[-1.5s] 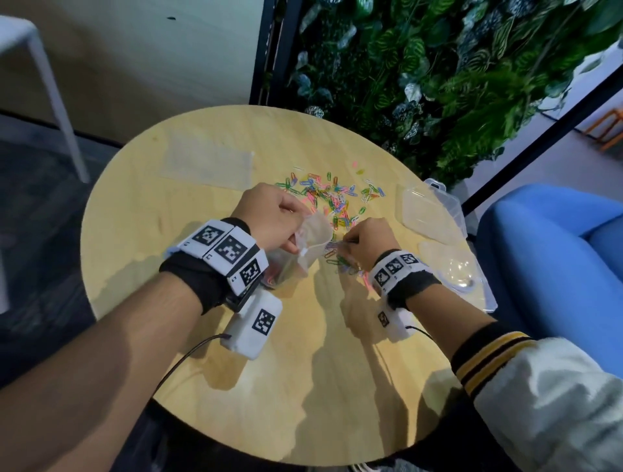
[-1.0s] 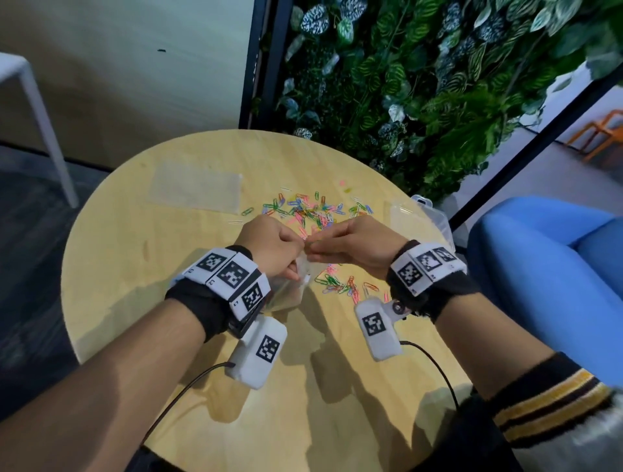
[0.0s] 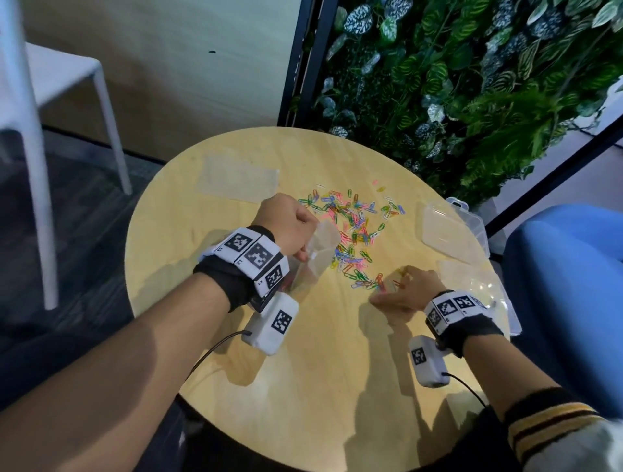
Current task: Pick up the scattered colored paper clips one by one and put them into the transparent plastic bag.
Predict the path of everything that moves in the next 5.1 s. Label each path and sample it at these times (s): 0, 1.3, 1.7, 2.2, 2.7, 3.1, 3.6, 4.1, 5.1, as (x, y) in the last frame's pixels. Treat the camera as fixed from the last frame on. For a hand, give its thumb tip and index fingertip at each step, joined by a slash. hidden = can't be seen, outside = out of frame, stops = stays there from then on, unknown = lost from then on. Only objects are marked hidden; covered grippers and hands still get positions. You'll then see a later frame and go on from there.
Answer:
transparent plastic bag: (311, 256) (326, 262) (321, 263) (317, 259) (251, 240) (255, 239) (279, 242) (268, 251) (232, 223)
bunch of colored paper clips: (350, 229) (350, 229) (350, 229) (350, 229) (339, 221) (338, 213) (339, 219) (342, 206) (342, 206)
left hand: (309, 221)/(318, 230) (324, 232)/(331, 244) (326, 226)/(332, 237) (323, 217)/(329, 226) (256, 197)/(264, 201) (251, 196)/(260, 202) (280, 208)/(289, 215) (276, 206)/(285, 208) (227, 182)/(237, 189)
right hand: (366, 297)/(400, 278) (355, 228)/(349, 224) (339, 234)/(339, 248) (355, 236)/(334, 238) (331, 268)/(364, 240) (324, 245)/(319, 243) (362, 220)/(360, 212) (294, 214)/(290, 210) (260, 248)/(261, 228)

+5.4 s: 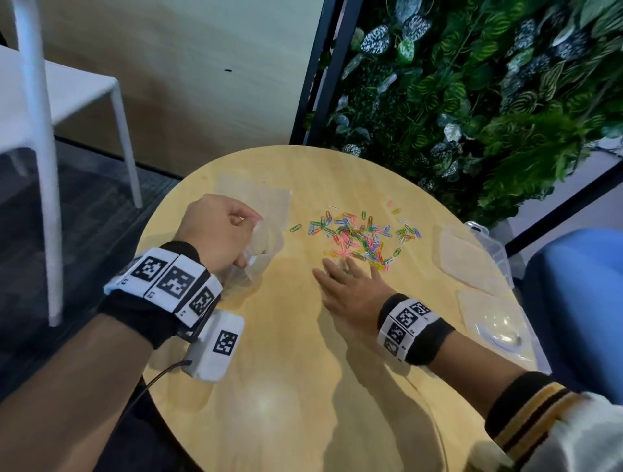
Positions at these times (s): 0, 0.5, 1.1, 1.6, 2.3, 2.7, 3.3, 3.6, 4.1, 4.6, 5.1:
transparent plastic bag: (253, 256) (279, 269) (309, 281) (303, 288) (285, 271) (289, 275) (319, 278) (303, 286) (309, 287) (307, 273) (308, 276)
bunch of colored paper clips: (357, 238) (357, 238) (357, 238) (357, 238) (364, 232) (366, 240) (376, 254) (371, 236) stops
left hand: (252, 216)/(262, 222) (282, 233)/(292, 242) (318, 243)/(326, 250) (313, 246)/(321, 251) (281, 228)/(290, 234) (288, 238)/(297, 242) (327, 243)/(325, 259) (309, 244)/(322, 257) (313, 244)/(325, 259) (303, 232)/(313, 241) (305, 238)/(315, 249)
right hand: (324, 298)/(315, 268) (381, 292)/(371, 293) (331, 254)/(327, 252) (322, 265)/(329, 281) (302, 253)/(306, 231) (367, 265)/(364, 266) (369, 243)/(365, 237) (330, 264)/(319, 257) (335, 264)/(318, 265) (377, 318)/(408, 287) (352, 283)/(354, 268)

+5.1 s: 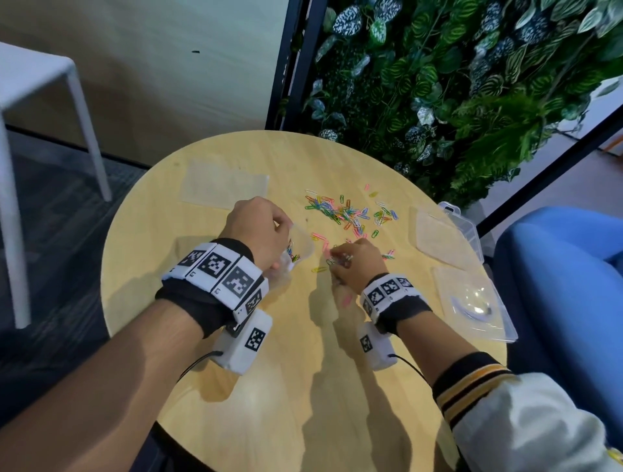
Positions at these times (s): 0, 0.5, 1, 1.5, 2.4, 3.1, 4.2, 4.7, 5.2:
transparent plastic bag: (287, 258) (299, 256) (315, 261) (309, 252) (292, 256) (296, 261) (285, 259) (287, 253) (294, 255)
bunch of colored paper clips: (346, 216) (346, 216) (346, 216) (346, 216) (342, 222) (348, 226) (342, 232) (336, 215) (341, 210)
left hand: (282, 219)/(293, 231) (299, 225)/(308, 233) (320, 216)/(329, 228) (310, 208)/(321, 206) (294, 207)/(305, 205) (299, 222)/(307, 217) (283, 211)/(296, 212) (279, 209)/(292, 210) (287, 214)/(301, 218)
right hand: (332, 265)/(333, 250) (363, 235)/(360, 236) (328, 234)/(323, 232) (342, 204)/(336, 205) (358, 224)/(366, 232) (346, 217)/(346, 219) (324, 306)/(356, 296) (319, 246)/(330, 241) (350, 247)/(353, 254)

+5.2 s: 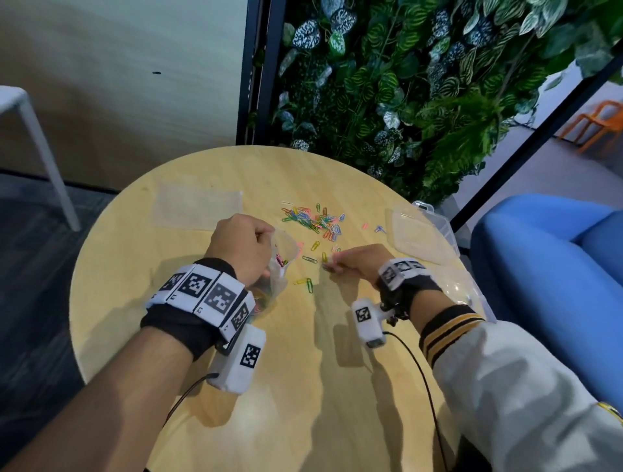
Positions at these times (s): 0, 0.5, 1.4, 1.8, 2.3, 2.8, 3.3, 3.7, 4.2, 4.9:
transparent plastic bag: (273, 271) (297, 278) (264, 269) (272, 268) (288, 263) (283, 275) (281, 263) (240, 271) (251, 271) (274, 271)
bunch of colored paper clips: (314, 224) (314, 224) (301, 217) (303, 239) (314, 233) (307, 246) (319, 251) (298, 242) (315, 255) (333, 251)
left hand: (261, 231)/(276, 232) (293, 231)/(301, 244) (254, 222)/(271, 227) (264, 222)/(275, 221) (277, 233)/(287, 238) (280, 226)/(291, 229) (270, 224)/(273, 200) (226, 229)/(234, 229) (246, 229)/(255, 230) (271, 232)/(285, 239)
right hand: (330, 256)/(334, 262) (305, 256)/(294, 247) (304, 219)/(316, 207) (315, 241)/(312, 241) (316, 214)/(309, 211) (293, 248)/(290, 239) (299, 230)/(288, 225) (290, 200)/(302, 195) (310, 281)/(305, 255) (331, 234)/(325, 233)

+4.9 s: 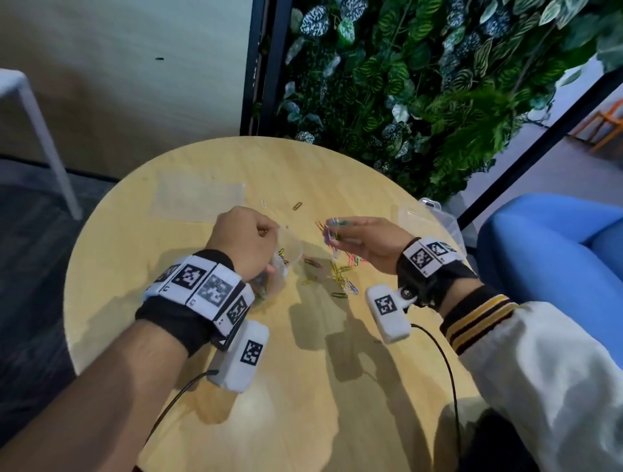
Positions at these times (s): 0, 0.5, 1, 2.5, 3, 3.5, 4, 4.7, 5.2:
transparent plastic bag: (274, 268) (268, 275) (268, 264) (272, 270) (283, 274) (282, 278) (271, 266) (264, 269) (271, 273)
bunch of colored paper clips: (336, 248) (326, 268) (326, 268) (335, 283) (337, 286) (337, 286) (337, 286) (359, 291) (350, 297)
left hand: (272, 227)/(287, 235) (268, 223)/(281, 227) (258, 222)/(271, 222) (268, 226)/(281, 229) (283, 232)/(294, 235) (284, 229)/(294, 237) (268, 221)/(280, 221) (262, 225)/(272, 224) (270, 230)/(281, 230)
right hand: (334, 231)/(328, 229) (286, 242)/(279, 246) (281, 208)/(278, 214) (343, 287)/(340, 277) (346, 260)/(343, 257) (309, 241)/(295, 241) (347, 226)/(352, 223) (359, 325)/(334, 295) (354, 300)/(356, 306)

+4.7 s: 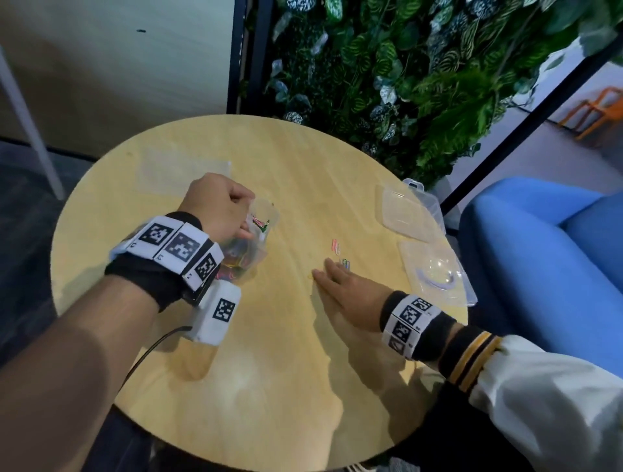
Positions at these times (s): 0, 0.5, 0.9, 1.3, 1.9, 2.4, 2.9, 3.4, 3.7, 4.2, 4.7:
transparent plastic bag: (248, 240) (255, 244) (262, 251) (257, 247) (254, 246) (253, 243) (253, 244) (231, 244) (218, 246) (233, 247) (236, 246)
bunch of colored paper clips: (341, 265) (332, 270) (288, 212) (337, 280) (329, 300) (311, 299) (324, 307) (324, 307) (324, 307) (314, 309) (316, 306)
left hand: (245, 197)/(255, 197) (253, 202)/(264, 202) (266, 203)/(275, 202) (259, 201)/(266, 198) (251, 198)/(263, 197) (249, 198)/(260, 197) (251, 201)/(262, 200) (222, 200)/(233, 197) (208, 200)/(221, 196) (226, 203)/(239, 199) (230, 205)/(243, 203)
right hand: (341, 296)/(317, 269) (336, 272)/(338, 279) (288, 209)/(287, 214) (324, 205)/(312, 207) (322, 312)/(315, 277) (315, 299)/(311, 300) (316, 236)/(318, 240) (285, 185)/(271, 184) (304, 252)/(282, 235) (326, 315)/(318, 301) (337, 293)/(336, 300)

